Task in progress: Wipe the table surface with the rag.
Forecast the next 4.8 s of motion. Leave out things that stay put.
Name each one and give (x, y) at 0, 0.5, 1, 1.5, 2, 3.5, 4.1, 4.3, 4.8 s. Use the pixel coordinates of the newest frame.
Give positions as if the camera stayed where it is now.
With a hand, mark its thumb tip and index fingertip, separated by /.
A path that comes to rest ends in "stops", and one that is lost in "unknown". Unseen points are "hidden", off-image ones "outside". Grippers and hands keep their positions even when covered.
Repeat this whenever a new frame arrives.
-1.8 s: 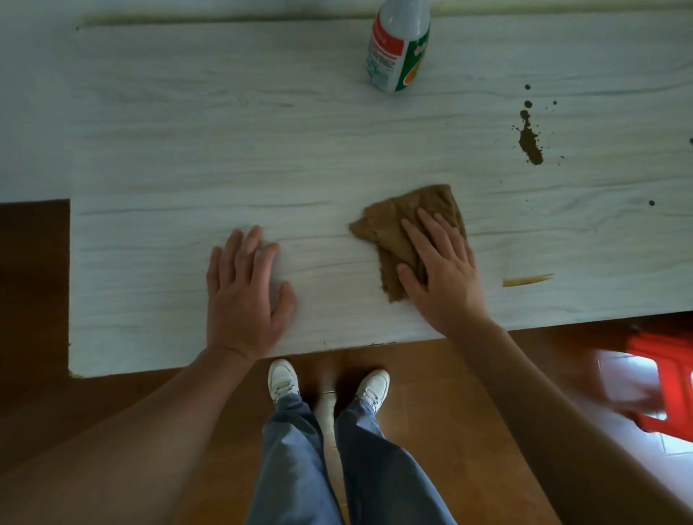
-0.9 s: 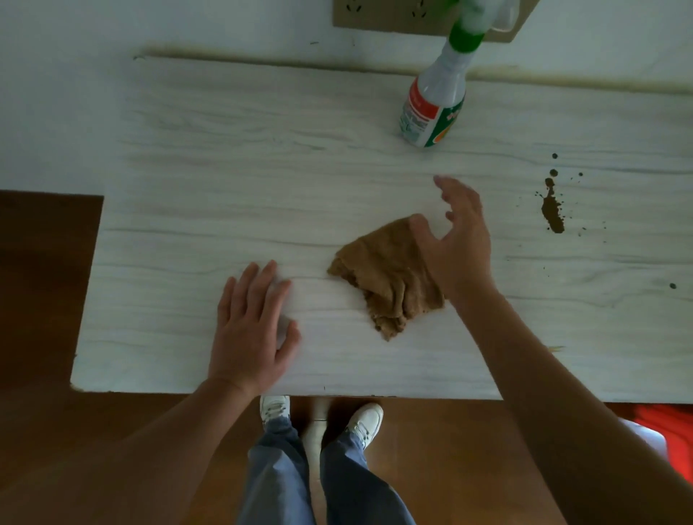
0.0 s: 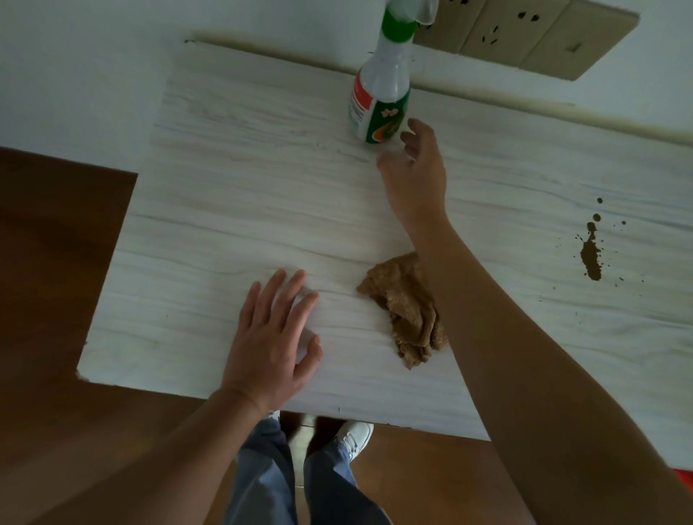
brown rag: (409, 303) (418, 296) (460, 188) (427, 225) (434, 202) (438, 306) (563, 356) (562, 343) (599, 228)
left hand: (313, 333)/(308, 293) (314, 334)/(306, 293) (314, 333)/(308, 291) (313, 334)/(306, 291) (313, 333)/(307, 292) (318, 335)/(305, 296) (501, 304)/(487, 265) (489, 302)/(483, 264) (490, 301)/(481, 261)
right hand: (381, 154)/(409, 123) (431, 316)/(437, 286) (449, 190)/(472, 161) (406, 249)/(421, 213) (408, 213)/(431, 178) (436, 333)/(447, 288) (560, 383)/(576, 339) (559, 364)/(579, 323) (595, 232)/(616, 203)

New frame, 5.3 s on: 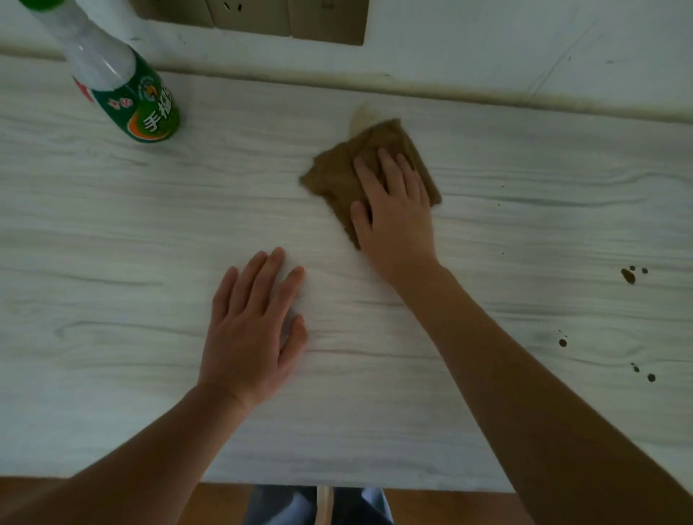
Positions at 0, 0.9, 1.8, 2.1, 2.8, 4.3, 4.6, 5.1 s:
brown rag: (374, 179) (461, 146) (433, 150) (388, 176) (333, 126) (375, 212) (336, 139) (346, 212)
right hand: (358, 202)/(364, 163) (451, 161)/(471, 131) (414, 160)/(440, 124) (373, 205)/(381, 162) (320, 148)/(321, 112) (370, 236)/(365, 195) (324, 166)/(326, 122) (341, 244)/(335, 204)

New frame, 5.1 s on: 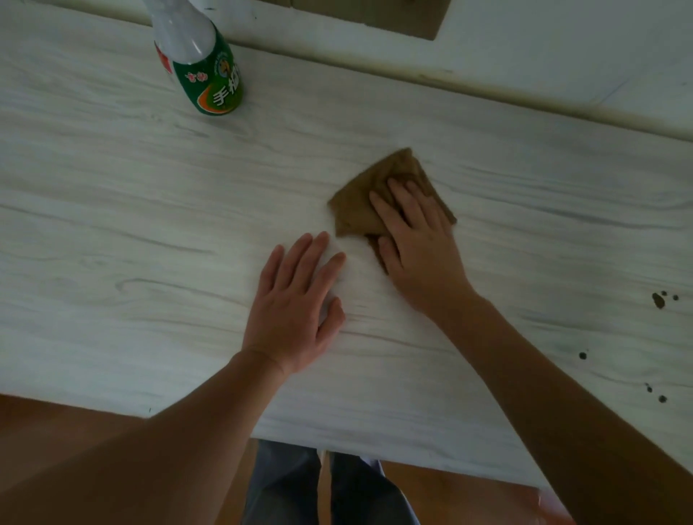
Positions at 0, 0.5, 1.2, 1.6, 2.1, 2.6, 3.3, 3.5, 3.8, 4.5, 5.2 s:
brown rag: (392, 206) (453, 218) (443, 311) (384, 234) (381, 309) (327, 267) (355, 242) (326, 266) (355, 334) (520, 401) (683, 440)
left hand: (334, 295)/(334, 252) (333, 296)/(332, 252) (333, 298)/(332, 253) (312, 284)/(311, 243) (245, 294)/(247, 252) (245, 292)/(249, 250) (244, 293)/(249, 250) (246, 293)/(250, 248) (245, 294)/(251, 252) (400, 360)/(398, 305) (514, 345)/(506, 293)
right hand: (383, 236)/(381, 196) (434, 232)/(454, 192) (433, 328)/(452, 286) (366, 249)/(379, 208) (373, 328)/(390, 283) (305, 292)/(321, 249) (330, 259)/(355, 220) (296, 296)/(318, 253) (335, 363)/(359, 319) (497, 424)/(529, 384) (653, 455)/outside

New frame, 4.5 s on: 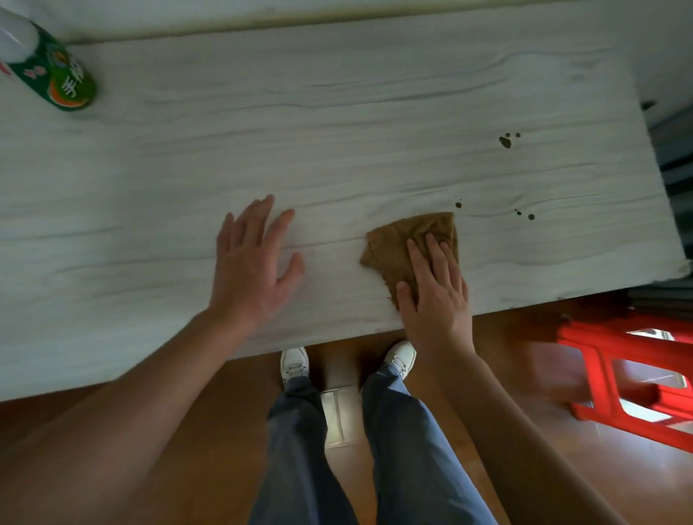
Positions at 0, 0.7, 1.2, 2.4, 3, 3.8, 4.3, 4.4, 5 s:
brown rag: (414, 255) (551, 242) (529, 188) (499, 166) (444, 83) (453, 78) (480, 105) (471, 75) (470, 137)
left hand: (297, 252)/(286, 212) (398, 216)/(381, 179) stops
right hand: (402, 281)/(417, 240) (534, 262)/(557, 228) (515, 201)/(526, 174) (492, 186)/(503, 151) (431, 108)/(438, 73) (441, 101)/(446, 67) (477, 128)/(479, 94) (463, 94)/(468, 62) (470, 165)/(471, 128)

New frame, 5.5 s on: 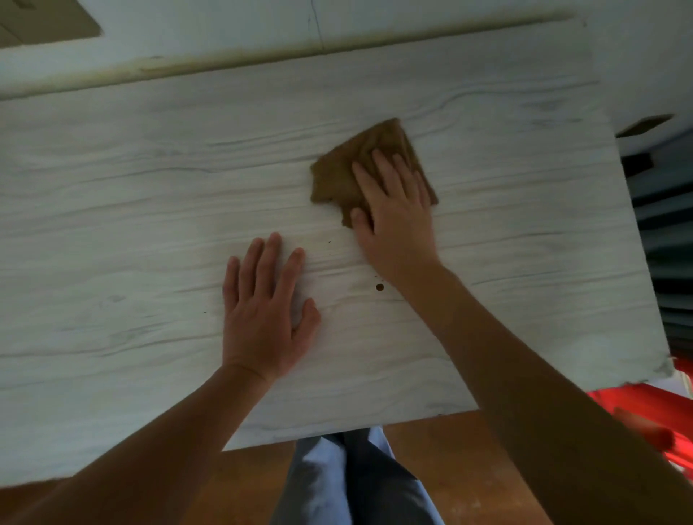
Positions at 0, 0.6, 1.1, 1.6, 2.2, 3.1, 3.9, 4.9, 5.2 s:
brown rag: (372, 176) (408, 235) (408, 292) (328, 303) (431, 215) (418, 178) (428, 203) (500, 321) (579, 351)
left hand: (307, 296)/(292, 247) (306, 298)/(291, 249) (307, 299)/(292, 250) (245, 322)/(232, 274) (243, 320)/(231, 272) (245, 318)/(233, 271) (245, 318)/(231, 272) (253, 325)/(246, 285) (413, 354)/(405, 309)
right hand: (358, 210)/(362, 165) (388, 266)/(397, 220) (403, 325)/(416, 279) (309, 332)/(317, 289) (407, 234)/(432, 197) (392, 197)/(416, 159) (409, 222)/(428, 184) (495, 356)/(504, 312) (582, 383)/(590, 339)

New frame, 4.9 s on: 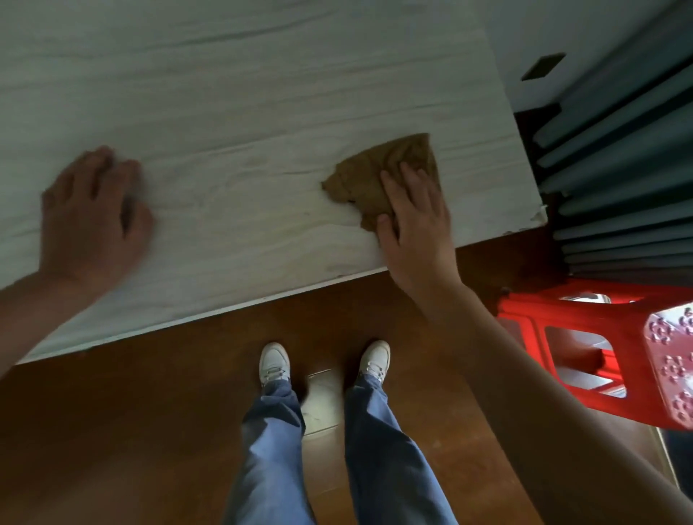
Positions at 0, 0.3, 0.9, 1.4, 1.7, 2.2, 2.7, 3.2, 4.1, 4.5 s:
brown rag: (387, 181) (459, 202) (411, 216) (479, 162) (464, 79) outside outside (414, 168) (174, 255) (79, 271)
left hand: (139, 203)/(131, 167) (301, 212)/(292, 172) (269, 191)/(261, 159) (267, 190)/(255, 153) (268, 193)/(254, 154) (267, 192)/(254, 155) (268, 192)/(256, 154) (271, 196)/(258, 157) outside outside
right hand: (385, 214)/(390, 174) (465, 231)/(468, 191) (405, 251)/(404, 206) (473, 188)/(481, 147) (459, 103)/(469, 63) outside (323, 19)/outside (410, 203)/(411, 158) (163, 293)/(169, 241) (81, 307)/(87, 256)

